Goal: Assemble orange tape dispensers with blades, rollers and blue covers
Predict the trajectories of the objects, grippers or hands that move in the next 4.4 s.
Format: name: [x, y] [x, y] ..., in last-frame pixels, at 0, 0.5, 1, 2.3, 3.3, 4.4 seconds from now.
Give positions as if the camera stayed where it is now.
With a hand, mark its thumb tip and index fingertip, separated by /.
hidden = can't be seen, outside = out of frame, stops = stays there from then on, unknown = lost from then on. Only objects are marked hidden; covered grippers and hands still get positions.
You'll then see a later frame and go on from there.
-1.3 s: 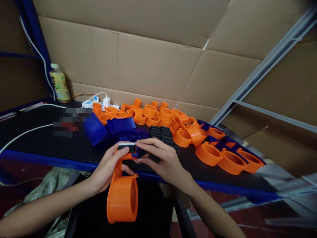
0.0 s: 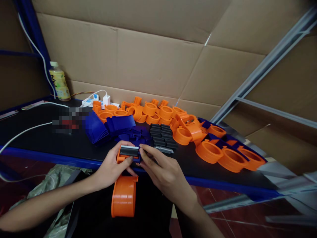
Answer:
orange tape dispenser body: [124, 190] [126, 192] [134, 195] [132, 185] [139, 162] [124, 169]
small blue side cap: [139, 155] [140, 159] [142, 156] [116, 152] [114, 146] [115, 186]
blue cover plate: hidden hidden hidden [121, 122] [136, 141] [143, 172]
left hand: [136, 155]/[134, 147] [136, 160]/[135, 150] [124, 168]/[137, 142] [118, 154]/[129, 144] [126, 147]/[121, 140] [132, 190]/[127, 150]
right hand: [145, 163]/[139, 151] [147, 166]/[137, 154] [153, 163]/[147, 153] [126, 118]/[122, 114] [146, 146]/[151, 152] [141, 160]/[140, 156]

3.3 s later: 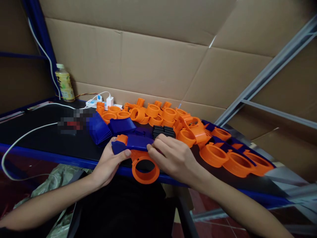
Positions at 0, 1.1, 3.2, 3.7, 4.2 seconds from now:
orange tape dispenser body: [142, 164] [127, 171] [217, 129] [216, 130] [216, 132]
small blue side cap: [118, 147] [119, 188] hidden hidden hidden
blue cover plate: [140, 143] [147, 175] hidden hidden hidden
left hand: [130, 148]/[124, 142] [136, 193]/[131, 152] [142, 163]/[146, 164] [143, 165]/[147, 167] [143, 166]/[147, 169]
right hand: [150, 148]/[154, 154] [145, 163]/[144, 159] [214, 124]/[215, 121] [210, 128]/[211, 125] unknown

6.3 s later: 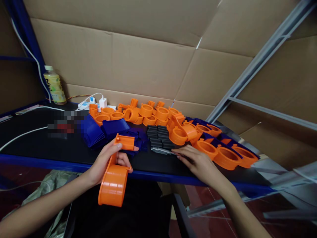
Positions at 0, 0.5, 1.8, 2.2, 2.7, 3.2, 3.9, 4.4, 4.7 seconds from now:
orange tape dispenser body: [114, 178] [120, 184] [121, 179] [127, 177] [123, 179] [113, 178] [116, 176] [115, 176] [113, 182]
serrated metal blade: [164, 151] [157, 151] [131, 140] [129, 138] [127, 138] [120, 135] [118, 134] [117, 134] [121, 136]
black roller: hidden hidden [153, 131] [140, 142] [126, 142] [122, 140] [119, 138] [119, 138] [123, 141]
small blue side cap: hidden hidden hidden hidden hidden [138, 142] [137, 142] [135, 142] [133, 148]
left hand: [123, 142]/[131, 146] [135, 152]/[138, 152] [129, 145]/[132, 144] [131, 145]/[133, 141] [129, 146]/[132, 143] [120, 138]/[131, 148] [120, 138]/[128, 144] [120, 138]/[127, 143] [121, 140]/[131, 152]
right hand: [179, 156]/[172, 152] [165, 155]/[159, 148] [154, 133]/[150, 129] [145, 145]/[143, 140] [138, 151]/[127, 144] [146, 144]/[140, 138] [141, 144]/[141, 144] [137, 146]/[136, 135] [135, 156]/[134, 139]

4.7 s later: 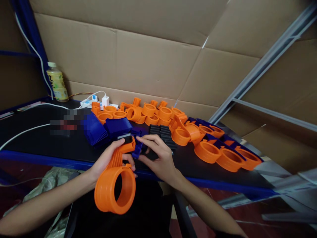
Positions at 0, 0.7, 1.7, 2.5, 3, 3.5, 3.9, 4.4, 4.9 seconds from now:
orange tape dispenser body: [116, 182] [117, 186] [120, 191] [123, 196] [136, 198] [135, 174] [119, 167] [119, 177] [127, 171]
serrated metal blade: [124, 136] [127, 139] [127, 142] [129, 148] [126, 141] [123, 133] [120, 126] [123, 135] hidden
black roller: [126, 140] [129, 144] [127, 148] [128, 153] [134, 153] [123, 141] hidden hidden hidden
small blue side cap: [137, 147] [137, 147] [137, 151] [138, 157] [143, 150] [131, 147] [122, 145] [113, 142] [113, 139]
blue cover plate: hidden hidden hidden hidden hidden hidden hidden [117, 122] [122, 112]
left hand: [124, 139]/[135, 151] [129, 143]/[134, 152] [132, 152]/[132, 152] [134, 157]/[132, 156] [129, 164]/[139, 144] [122, 150]/[131, 136] [107, 135]/[130, 134] [114, 140]/[132, 142] [117, 137]/[129, 139]
right hand: [139, 156]/[138, 139] [141, 155]/[137, 138] [140, 159]/[136, 142] [142, 165]/[136, 149] [152, 163]/[146, 146] [144, 171]/[138, 166] [140, 147]/[137, 153] [116, 123]/[112, 118] [128, 112]/[127, 112]

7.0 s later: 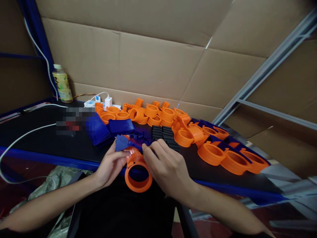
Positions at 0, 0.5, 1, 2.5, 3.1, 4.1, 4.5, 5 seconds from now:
orange tape dispenser body: [138, 171] [136, 177] [133, 176] [136, 196] [134, 198] [163, 172] [231, 118] [218, 115]
serrated metal blade: hidden hidden [122, 170] [122, 191] [121, 193] hidden hidden hidden
small blue side cap: [121, 143] [119, 155] [123, 193] [122, 220] [120, 222] [139, 149] hidden hidden
blue cover plate: [139, 145] [143, 162] [149, 186] [153, 199] [150, 201] [160, 152] [229, 105] [214, 105]
left hand: [130, 151]/[128, 138] [129, 156]/[128, 136] [134, 208]/[141, 157] outside/[145, 173] outside/[144, 175] [134, 159]/[139, 142] [136, 157]/[147, 151] [138, 158]/[148, 166]
right hand: [147, 150]/[145, 150] [142, 162]/[140, 151] [148, 172]/[149, 171] [153, 183]/[151, 179] [150, 183]/[150, 182] [168, 164]/[163, 148] [241, 115]/[243, 109] [223, 110]/[224, 108]

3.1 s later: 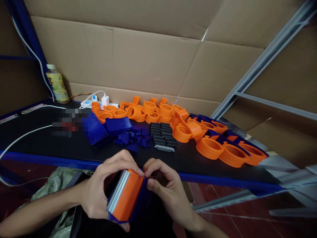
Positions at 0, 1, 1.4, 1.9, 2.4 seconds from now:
orange tape dispenser body: [128, 195] [158, 168] [227, 111] [215, 109] hidden
small blue side cap: [116, 219] [136, 147] hidden hidden hidden
blue cover plate: [143, 197] [154, 148] [226, 98] [212, 99] hidden
left hand: outside/[140, 172] [131, 157]/[135, 139] [133, 154]/[144, 148] [135, 156]/[146, 163] [137, 160]/[147, 167]
right hand: [146, 180]/[147, 178] [165, 160]/[159, 144] [238, 107]/[240, 101] [221, 104]/[222, 102] unknown

